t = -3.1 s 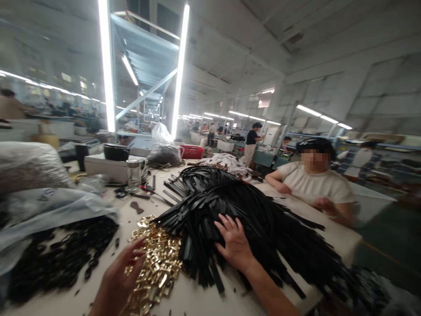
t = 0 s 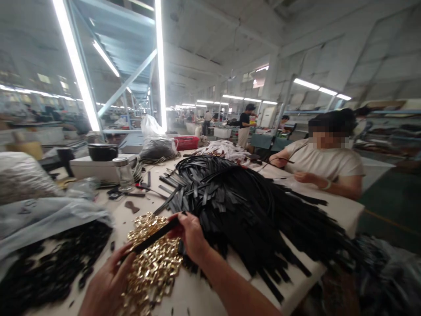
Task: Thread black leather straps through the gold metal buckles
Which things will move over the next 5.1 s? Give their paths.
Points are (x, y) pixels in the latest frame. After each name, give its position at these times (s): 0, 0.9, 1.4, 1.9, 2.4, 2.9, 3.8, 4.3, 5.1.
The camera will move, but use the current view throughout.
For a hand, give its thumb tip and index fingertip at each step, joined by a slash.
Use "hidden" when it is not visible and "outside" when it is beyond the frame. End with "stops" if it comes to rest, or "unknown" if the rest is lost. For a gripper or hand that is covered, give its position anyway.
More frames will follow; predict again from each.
black leather strap: (157, 235) (141, 256) (166, 235) (170, 228) (166, 299) (152, 259) (157, 261) (163, 243) (153, 254)
right hand: (180, 214)/(171, 222) (149, 269)/(144, 247) (158, 239)/(156, 243) (162, 238)/(158, 239) (151, 256)/(148, 249) (147, 263)/(147, 257) (156, 262)/(156, 265) (165, 245)/(165, 248) (157, 254)/(161, 260)

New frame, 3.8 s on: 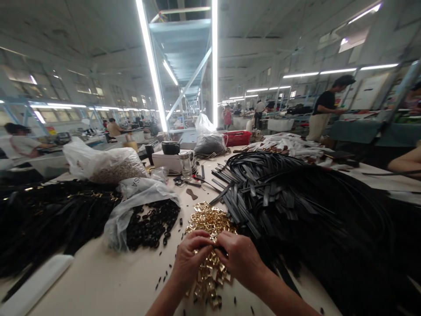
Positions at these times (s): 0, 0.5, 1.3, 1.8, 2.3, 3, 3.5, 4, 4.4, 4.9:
black leather strap: (218, 248) (223, 233) (214, 240) (215, 242) (213, 240) (213, 236) (211, 239) (211, 243) stops
small black keeper loop: hidden hidden hidden (166, 236) (184, 226) (206, 234) (205, 238) (206, 242) hidden hidden
left hand: (211, 245)/(213, 244) (207, 243)/(212, 258) (172, 232)/(172, 238) (162, 246)/(167, 242) (187, 229)/(183, 236) (205, 234)/(203, 236) (204, 235)/(202, 234) (204, 238)/(203, 237) (206, 239)/(204, 238) (211, 245)/(208, 240)
right hand: (216, 248)/(217, 251) (225, 235)/(225, 239) (218, 241)/(221, 248) (215, 242)/(218, 248) (217, 242)/(218, 247) (217, 239)/(219, 245) (214, 242)/(219, 248) (214, 244)/(217, 250) (214, 244)/(210, 238) (215, 246)/(208, 236)

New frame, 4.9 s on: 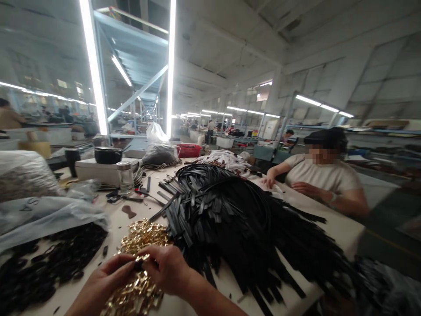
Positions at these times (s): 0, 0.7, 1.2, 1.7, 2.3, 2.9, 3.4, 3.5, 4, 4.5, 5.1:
small black keeper loop: hidden hidden hidden (83, 267) (109, 265) (128, 257) (130, 256) (130, 257) (124, 257) stops
left hand: (139, 265)/(139, 260) (141, 268)/(138, 267) (130, 261)/(131, 252) (74, 270)/(76, 269) (108, 265)/(105, 266) (129, 256)/(127, 261) (127, 253)/(127, 256) (128, 254)/(127, 256) (128, 259)/(125, 261) (123, 253)/(121, 255) (128, 256)/(127, 253)
right hand: (146, 264)/(139, 255) (134, 277)/(145, 265) (143, 265)/(145, 266) (150, 256)/(151, 259) (150, 259)/(150, 261) (146, 260)/(147, 262) (144, 260)/(145, 262) (143, 262)/(144, 264) (145, 261)/(148, 262) (140, 271)/(142, 271) (143, 264)/(143, 264)

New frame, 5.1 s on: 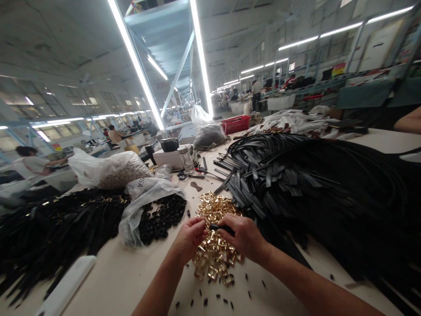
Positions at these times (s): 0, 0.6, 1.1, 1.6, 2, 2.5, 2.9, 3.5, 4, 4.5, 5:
black leather strap: (222, 227) (222, 224) (221, 226) (216, 227) (215, 230) (222, 231) (221, 228) (216, 233) (214, 232) (210, 226) (209, 230)
left hand: (206, 222)/(205, 220) (203, 218)/(204, 219) (209, 224)/(208, 224) (208, 230)/(207, 225) (211, 233)/(210, 229) (208, 226)/(208, 224) (211, 226)/(210, 221) (211, 231)/(210, 227) (208, 230)/(208, 225) (214, 231)/(213, 228) (218, 232)/(213, 234)
right hand: (221, 230)/(221, 230) (221, 227)/(221, 229) (219, 228)/(220, 230) (217, 230)/(220, 232) (217, 233)/(220, 235) (218, 233)/(218, 233) (218, 230)/(217, 228) (220, 240)/(217, 239) (218, 237)/(222, 246) (216, 235)/(221, 245) (221, 234)/(222, 241)

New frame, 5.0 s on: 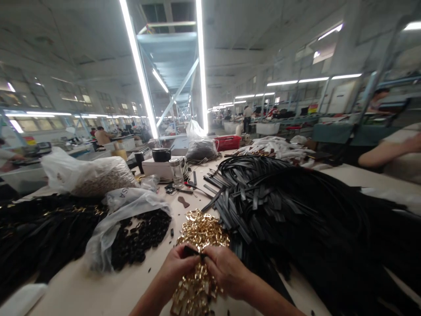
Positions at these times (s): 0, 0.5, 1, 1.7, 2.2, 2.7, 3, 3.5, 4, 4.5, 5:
black leather strap: (193, 253) (192, 252) (189, 252) (201, 257) (200, 257) (202, 227) (203, 221) (203, 217) (198, 222) (196, 225) (195, 225)
small black keeper loop: hidden hidden hidden hidden hidden hidden hidden hidden (159, 236) (177, 232) (188, 244)
right hand: (205, 258)/(206, 267) (204, 264)/(206, 271) (202, 267)/(205, 272) (203, 260)/(206, 274) (209, 246)/(204, 243) (199, 253)/(193, 246) (201, 247)/(195, 244) (207, 237)/(207, 243) (203, 244)/(208, 253) (203, 246)/(206, 253) (202, 249)/(203, 256)

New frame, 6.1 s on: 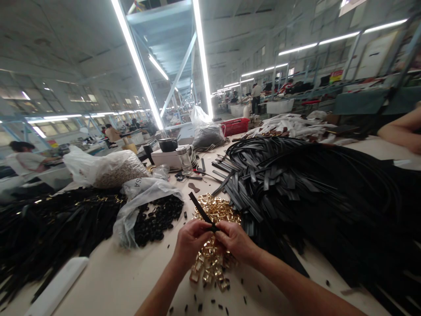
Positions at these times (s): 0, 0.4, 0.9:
black leather strap: (202, 212) (204, 210) (197, 225)

